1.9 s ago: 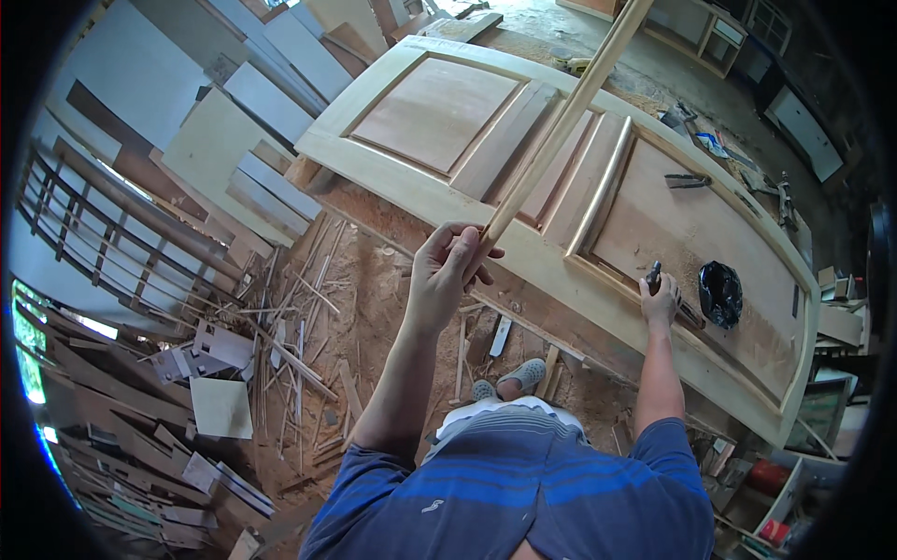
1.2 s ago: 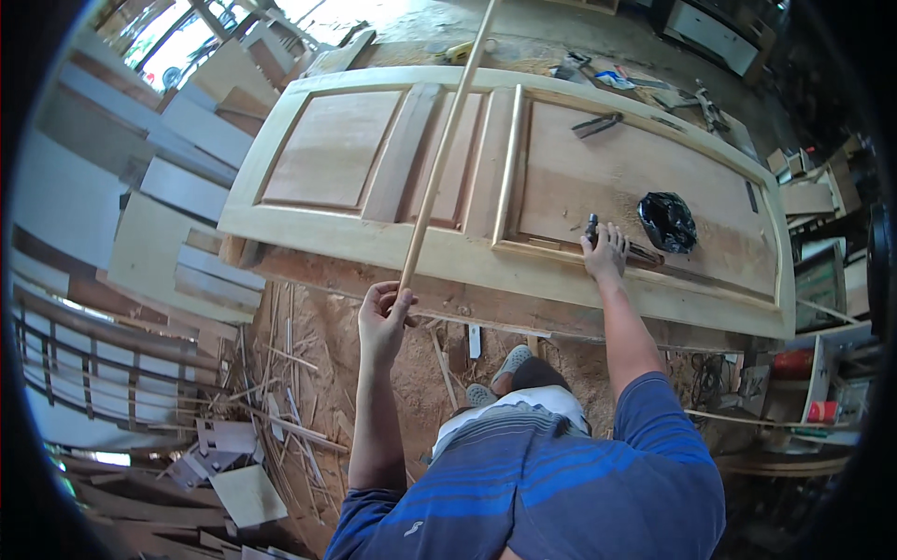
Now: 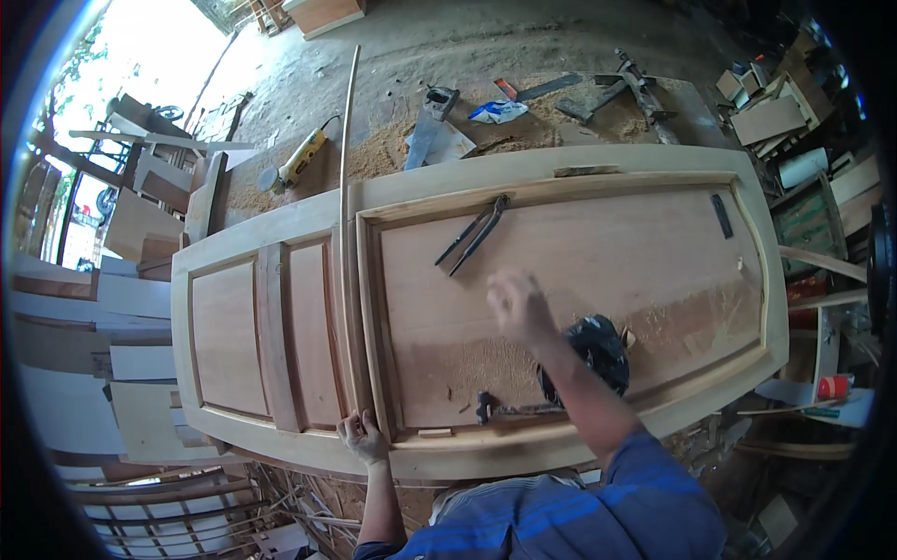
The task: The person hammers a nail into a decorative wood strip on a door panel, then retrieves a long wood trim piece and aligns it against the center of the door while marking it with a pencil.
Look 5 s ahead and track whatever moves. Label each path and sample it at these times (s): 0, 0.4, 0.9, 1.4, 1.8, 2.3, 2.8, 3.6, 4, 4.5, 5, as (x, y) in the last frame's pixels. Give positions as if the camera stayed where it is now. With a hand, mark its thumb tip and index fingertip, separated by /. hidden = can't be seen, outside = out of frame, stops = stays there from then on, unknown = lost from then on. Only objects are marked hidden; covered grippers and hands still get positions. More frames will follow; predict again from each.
long wood trim strip: (346, 350) (364, 337) (365, 344) (367, 345) (349, 270) (352, 248) (350, 238) (362, 292) (361, 401) (337, 472) (319, 481)
black marking pen: hidden hidden hidden hidden hidden hidden hidden (426, 381) (403, 409) (329, 424) (309, 447)
left hand: (365, 414)/(360, 415) (375, 420)/(366, 421) (376, 412)/(367, 411) (375, 412)/(363, 412) (354, 282)/(346, 287) (356, 256)/(348, 258) (357, 245)/(347, 246) (368, 305)/(358, 297) (370, 412)/(361, 410) (359, 496)/(357, 487) (338, 509)/(347, 512)
right hand: (494, 293)/(496, 280) (512, 147)/(502, 143) (524, 135)/(523, 132) (529, 154)/(522, 152) (501, 161)/(505, 158) (494, 171)/(496, 177) (492, 169)/(494, 159) (424, 385)/(417, 374) (381, 406)/(383, 391) (301, 428)/(315, 398) (291, 449)/(301, 448)

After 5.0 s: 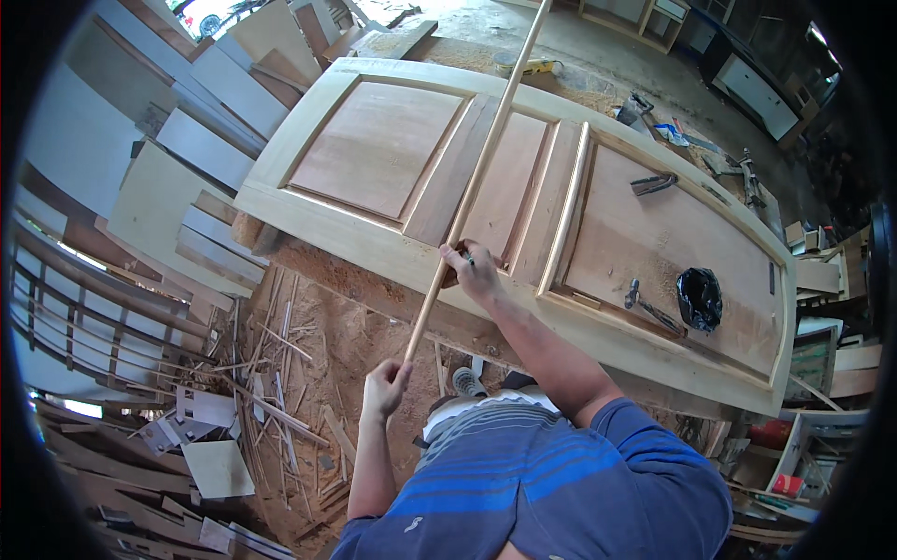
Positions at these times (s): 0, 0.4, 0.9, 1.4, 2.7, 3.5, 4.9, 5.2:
long wood trim strip: (425, 311) (418, 330) (410, 318) (408, 321) (421, 284) (444, 231) (449, 209) (454, 201)
black marking pen: (467, 256) (480, 272) (458, 219) (442, 213) (444, 210) (447, 212) (461, 184) (466, 180)
left hand: (407, 363)/(405, 375) (403, 362)/(407, 388) (378, 396)/(382, 421) (372, 408)/(378, 431) (413, 280)/(402, 296) (444, 248)/(440, 230) (454, 209)/(448, 193) (454, 202)/(454, 192)
right hand: (445, 247)/(446, 257) (458, 264)/(471, 255) (442, 228)/(455, 200) (444, 213)/(439, 193) (449, 206)/(442, 189) (439, 208)/(443, 185) (457, 184)/(470, 161) (456, 175)/(469, 157)

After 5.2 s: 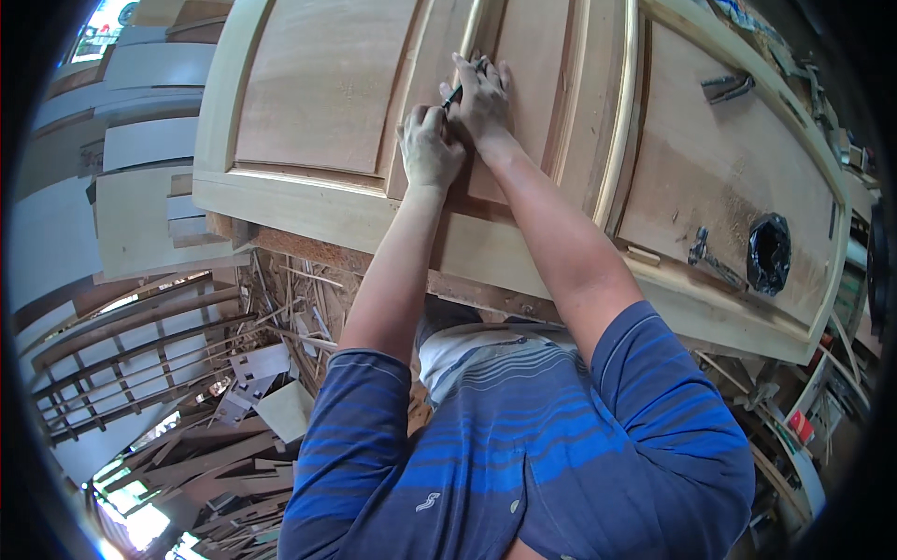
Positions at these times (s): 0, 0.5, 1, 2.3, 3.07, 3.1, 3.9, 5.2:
long wood trim strip: (448, 126) (417, 295) (413, 301) (415, 299) (415, 296) (415, 296) (416, 295) (420, 272)
black marking pen: (460, 90) (527, 158) (471, 237) (462, 243) (463, 247) (463, 247) (461, 246) (510, 226)
right hand: (444, 85)/(458, 55) (519, 140)/(503, 126) (473, 230)/(462, 218) (466, 238)/(453, 229) (464, 240)/(451, 233) (464, 240)/(451, 233) (466, 239)/(451, 231) (491, 222)/(507, 208)

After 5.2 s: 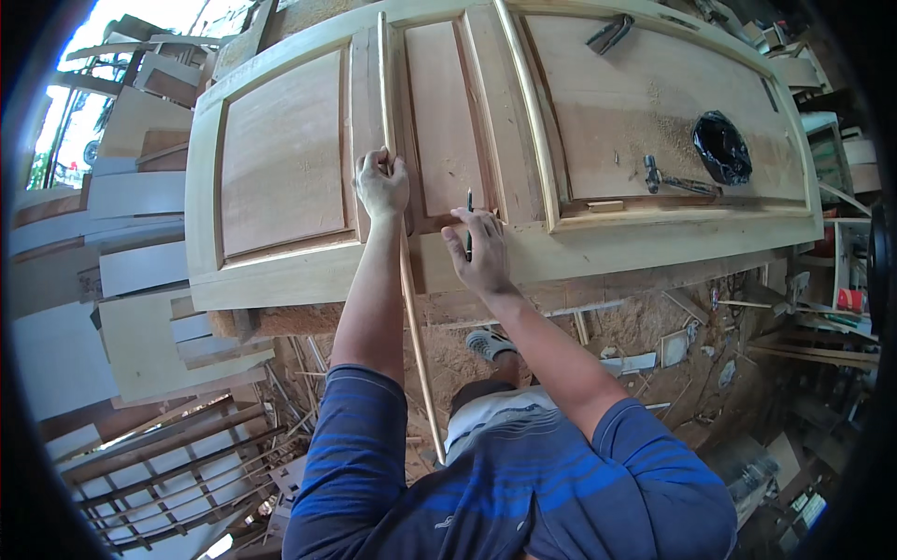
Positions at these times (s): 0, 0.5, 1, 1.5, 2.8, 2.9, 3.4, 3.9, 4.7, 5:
long wood trim strip: (412, 308) (412, 312) (406, 339) (382, 373) (639, 392) (675, 393) (739, 401) (775, 313) (841, 327) (838, 337)
black marking pen: (469, 224) (467, 223) (401, 284) (378, 301) (714, 389) (738, 395) (784, 390) (809, 351) hidden hidden
left hand: (397, 159)/(386, 152) (367, 159)/(365, 153) (341, 183)/(368, 182) (431, 434)/(423, 408) (585, 434)/(576, 430) (611, 431)/(602, 429) (696, 420)/(680, 424) (762, 344)/(745, 354) (797, 344)/(776, 368) (790, 355)/(771, 378)
right hand: (451, 226)/(461, 210) (444, 228)/(456, 211) (384, 281)/(377, 291) (345, 301)/(335, 309) (699, 401)/(687, 375) (726, 407)/(720, 380) (784, 397)/(781, 375) (813, 344)/(807, 334) unknown

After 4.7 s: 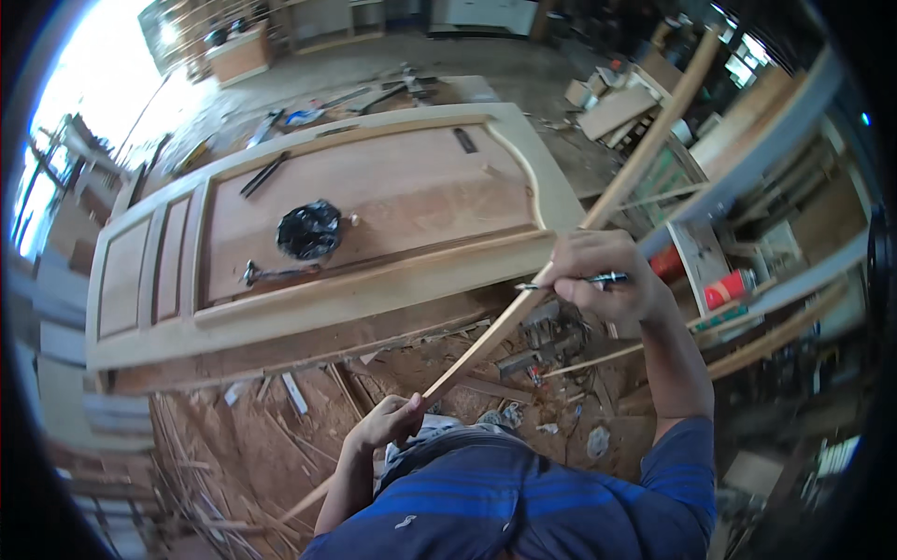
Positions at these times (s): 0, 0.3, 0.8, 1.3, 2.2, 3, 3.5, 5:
long wood trim strip: (476, 347) (464, 364) (461, 362) (458, 363) (455, 347) (558, 326) (619, 301) (639, 285)
shorter wood trim strip: (624, 353) (624, 353) (624, 353) (624, 353) (624, 353) (624, 353) (624, 353) (688, 290)
black marking pen: (577, 281) (587, 297) (574, 298) (571, 298) (582, 259) (674, 257) (692, 327) (657, 316)
left hand: (418, 395)/(414, 431) (404, 409)/(405, 443) (403, 406)/(403, 442) (401, 406)/(400, 442) (402, 403)/(403, 435) (543, 351)/(540, 376) (616, 331)/(607, 358) (651, 306)/(645, 320)
right hand: (564, 284)/(551, 283) (576, 304)/(553, 300) (567, 304)/(542, 302) (561, 308)/(537, 303) (562, 269)/(541, 262) (665, 263)/(664, 244) (687, 316)/(677, 321) (655, 309)/(652, 310)

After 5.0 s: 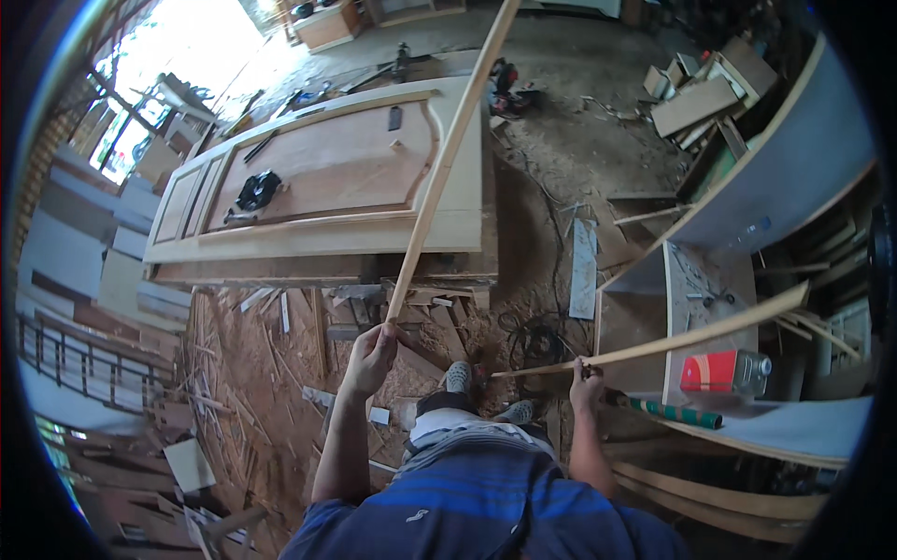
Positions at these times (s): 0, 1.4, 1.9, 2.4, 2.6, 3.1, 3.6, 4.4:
long wood trim strip: (399, 294) (213, 244) (244, 211) (408, 148) (466, 148) (511, 134) (511, 130) (492, 189)
shorter wood trim strip: (624, 356) (385, 196) (359, 180) (363, 170) stops
black marking pen: (584, 371) (279, 176) (483, 206) (464, 163) (505, 136) (535, 116) hidden hidden
left hand: (388, 324)/(407, 344) (201, 260)/(229, 272) (232, 229)/(259, 250) (397, 161)/(407, 191) (455, 158)/(461, 192) (504, 146)/(503, 170) (503, 140)/(508, 163) (483, 190)/(483, 210)
right hand: (583, 359)/(584, 360) (281, 187)/(280, 171) (479, 213)/(483, 200) (447, 164)/(447, 157) (483, 134)/(481, 132) (518, 117)/(515, 122) (516, 110)/(518, 119) (503, 158)/(511, 170)

